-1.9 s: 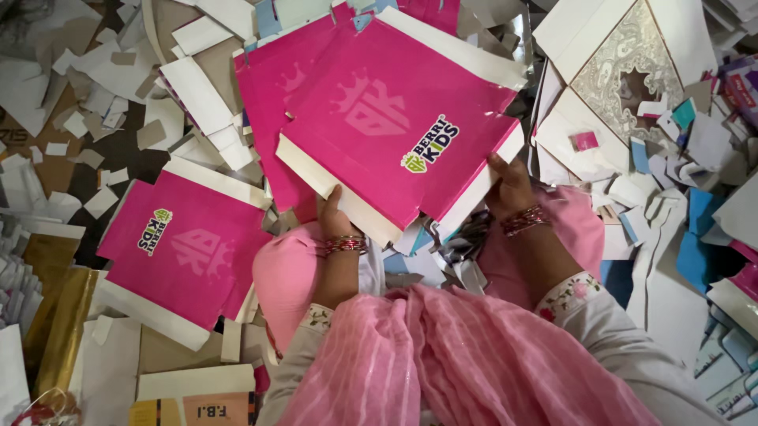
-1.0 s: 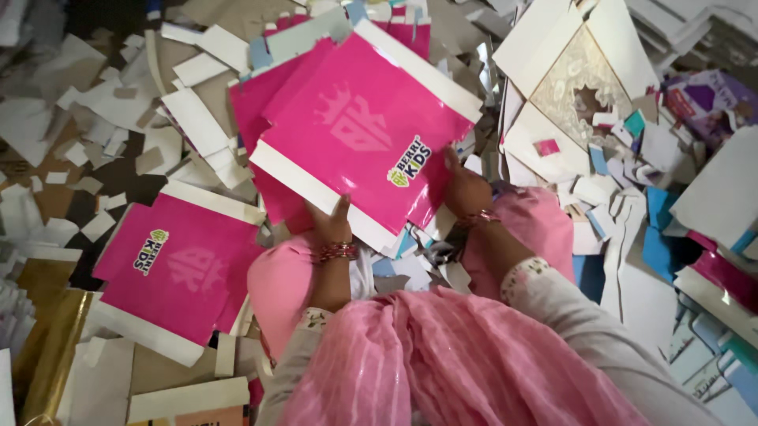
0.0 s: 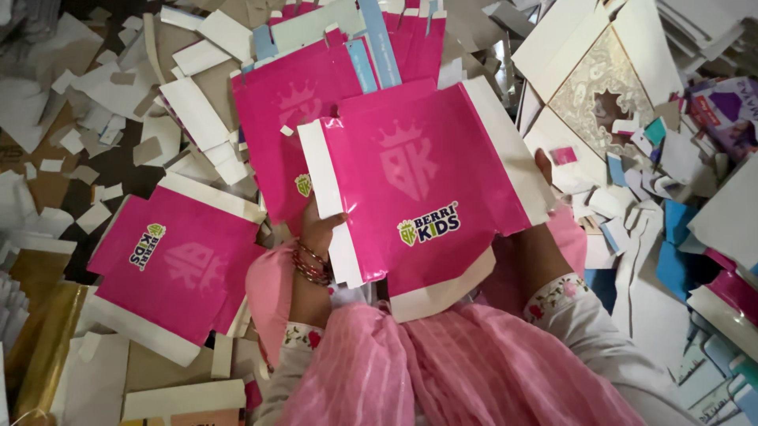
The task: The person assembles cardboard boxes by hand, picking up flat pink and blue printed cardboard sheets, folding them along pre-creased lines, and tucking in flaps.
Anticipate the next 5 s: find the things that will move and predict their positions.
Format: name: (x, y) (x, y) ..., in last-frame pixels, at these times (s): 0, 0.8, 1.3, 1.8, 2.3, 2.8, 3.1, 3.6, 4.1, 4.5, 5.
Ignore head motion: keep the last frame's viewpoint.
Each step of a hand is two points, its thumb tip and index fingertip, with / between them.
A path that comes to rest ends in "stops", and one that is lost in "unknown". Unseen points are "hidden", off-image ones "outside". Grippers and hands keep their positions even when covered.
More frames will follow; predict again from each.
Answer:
pink Berri Kids box sheet: (417, 187) (383, 185) (390, 188) (385, 184) (381, 182) (381, 181) (379, 185) stops
left hand: (346, 216)/(333, 185) (405, 205)/(370, 169) (396, 202)/(381, 172) (366, 173)/(363, 145) (387, 178)/(363, 143) (378, 165)/(374, 146) (310, 158)/(304, 139) (299, 88)/(311, 118) (324, 94)/(309, 94) (315, 96)/(321, 101) (316, 125)/(334, 116)
right hand: (497, 175)/(496, 139) (401, 211)/(400, 154) (397, 205)/(393, 164) (404, 180)/(396, 148) (376, 170)/(384, 123) (381, 157)/(384, 119) (387, 164)/(386, 133) (387, 170)/(390, 138) (390, 175)/(391, 147) (394, 168)/(393, 143) (399, 170)/(398, 146)

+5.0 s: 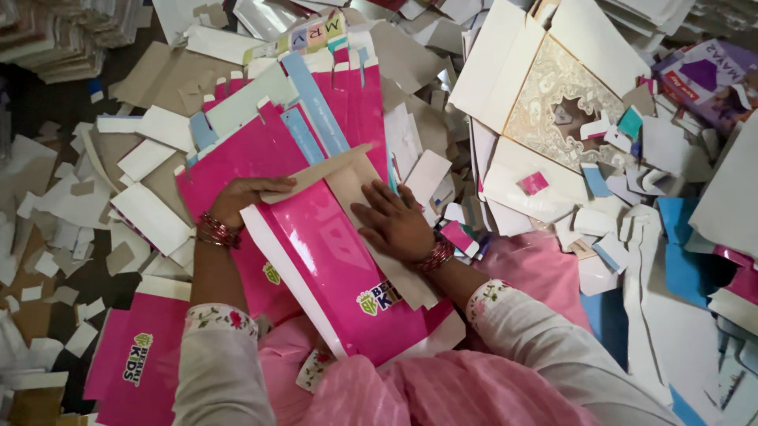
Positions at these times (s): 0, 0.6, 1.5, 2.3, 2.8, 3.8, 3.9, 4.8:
pink Berri Kids box sheet: (351, 251) (342, 261) (315, 285) (259, 326) (312, 252) outside outside (103, 417)
left hand: (271, 199)/(287, 186) (319, 235)/(305, 173) (301, 336)/(228, 321) (252, 362)/(239, 344) (308, 327)/(317, 316) outside outside outside
right hand: (363, 230)/(357, 205) (357, 232)/(352, 208) (369, 207)/(366, 184) (389, 221)/(384, 201) (405, 177)/(401, 171) (398, 188)/(392, 184) (402, 188)/(397, 182) (399, 182)/(394, 179)

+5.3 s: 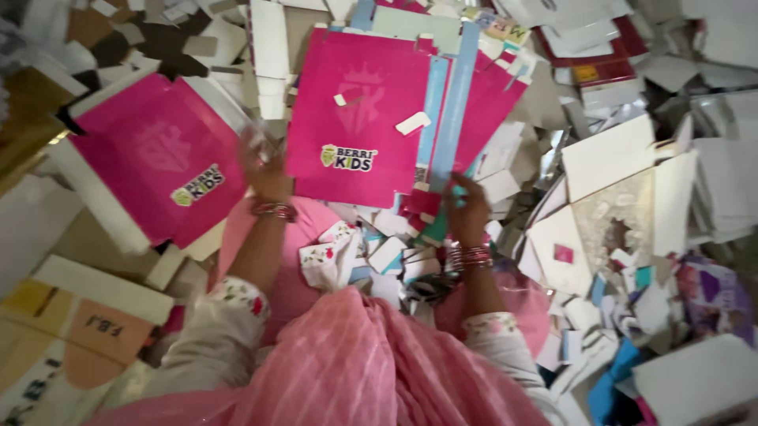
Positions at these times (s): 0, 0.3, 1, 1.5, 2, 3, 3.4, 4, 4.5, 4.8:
pink Berri Kids box sheet: (359, 116) (359, 116) (359, 131) (369, 144) (346, 137) (356, 131) (358, 133) (372, 145) (381, 143) (369, 133)
left hand: (257, 143)/(247, 128) (338, 167)/(295, 136) (319, 162)/(310, 151) (334, 163)/(338, 150) (298, 154)/(323, 151) (381, 196)/(386, 197) (384, 202)/(390, 203) (345, 182)/(351, 177) (356, 177)/(365, 181) (349, 173)/(360, 175)
right hand: (449, 188)/(455, 175) (406, 212)/(410, 180) (428, 203)/(437, 185) (429, 208)/(424, 208) (409, 214)/(408, 208) (406, 215)/(403, 219) (405, 216)/(404, 221) (432, 223)/(431, 214) (455, 216)/(455, 217) (451, 198)/(450, 187)

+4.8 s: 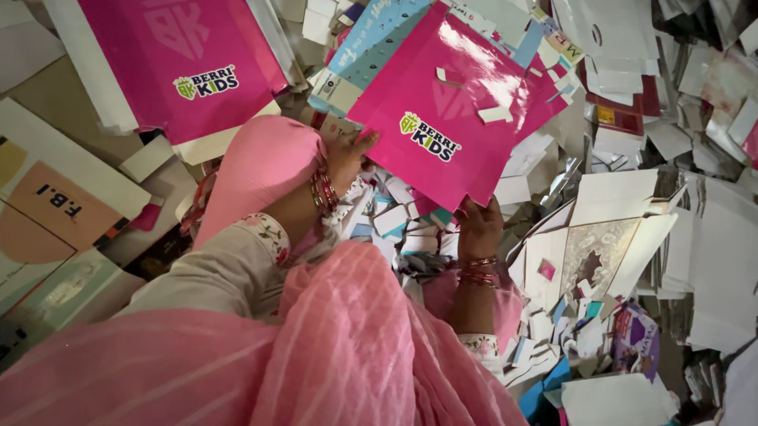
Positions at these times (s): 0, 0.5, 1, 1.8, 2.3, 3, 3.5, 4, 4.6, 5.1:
pink Berri Kids box sheet: (449, 110) (439, 111) (439, 114) (451, 117) (445, 113) (441, 109) (442, 109) (422, 145) (442, 119) (448, 113)
left hand: (376, 133)/(382, 138) (367, 132)/(372, 125) (363, 136)/(374, 138) (388, 143)/(387, 152) (380, 151)/(369, 166) (394, 158)/(391, 150) (395, 168)/(405, 168) (365, 129)/(390, 129) (349, 123)/(381, 109) (367, 144)/(360, 122)
right hand: (469, 199)/(472, 187) (458, 205)/(460, 196) (491, 206)/(486, 195) (466, 204)/(460, 193) (493, 200)/(475, 186) (487, 196)/(468, 190) (494, 201)/(481, 193) (516, 208)/(501, 197) (503, 205)/(499, 196) (465, 208)/(447, 197)

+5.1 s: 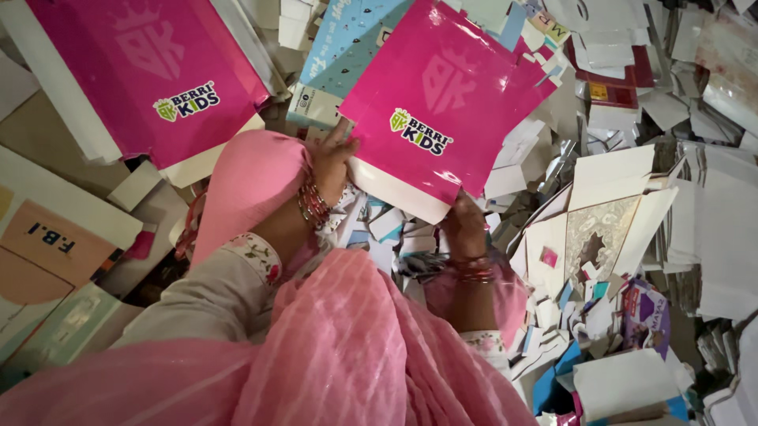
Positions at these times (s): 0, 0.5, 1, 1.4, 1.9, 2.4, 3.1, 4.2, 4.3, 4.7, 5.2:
pink Berri Kids box sheet: (438, 101) (448, 147) (402, 114) (385, 96) (382, 85) (386, 100) (389, 101) (346, 88) (349, 83) (312, 67) (385, 60)
left hand: (358, 140)/(349, 118) (317, 125)/(350, 114) (374, 154)/(376, 159) (327, 122)/(343, 114) (365, 152)/(372, 152) (393, 194)/(394, 201) (390, 201)/(392, 206) (379, 168)/(379, 179) (382, 172)/(377, 189) (367, 157)/(364, 148) (355, 166)/(355, 161)
right hand: (463, 198)/(445, 188) (500, 197)/(482, 185) (387, 206)/(373, 196) (444, 225)/(433, 203) (393, 211)/(407, 193) (387, 214)/(388, 221) (384, 209)/(387, 212) (417, 214)/(426, 222) (467, 196)/(468, 191) (472, 192)/(480, 182) (502, 195)/(509, 184)

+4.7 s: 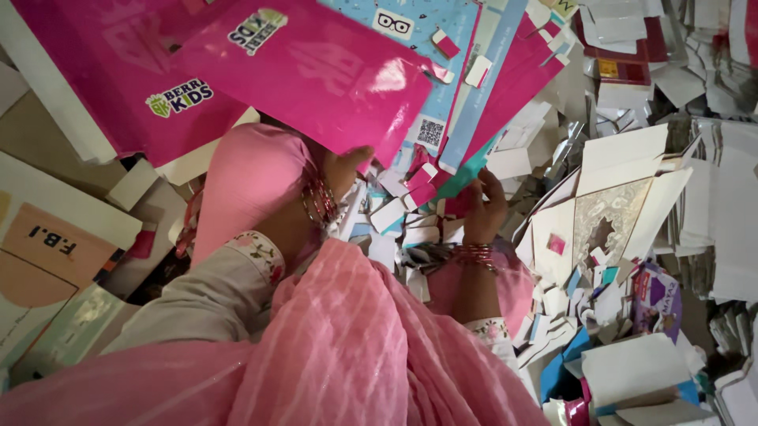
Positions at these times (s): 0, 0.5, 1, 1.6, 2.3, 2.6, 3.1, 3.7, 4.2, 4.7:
pink Berri Kids box sheet: (308, 62) (382, 51) (402, 71) (376, 75) (393, 90) (399, 90) (359, 89) (360, 78) (386, 69) (385, 64)
left hand: (368, 151)/(364, 142) (356, 161)/(356, 156) (316, 116)/(346, 128) (273, 116)/(320, 104) (381, 169)/(387, 175) (386, 179)/(388, 175) (401, 187)/(402, 202) (386, 185)/(384, 186) (370, 158)/(368, 157) (373, 168)/(372, 161)
right hand: (476, 183)/(483, 173) (506, 185)/(514, 174) (458, 193)/(456, 187) (400, 199)/(395, 197) (388, 209)/(387, 206) (401, 201)/(391, 200) (403, 195)/(394, 195) (395, 198)/(389, 205) (453, 202)/(443, 196) (498, 185)/(529, 169)

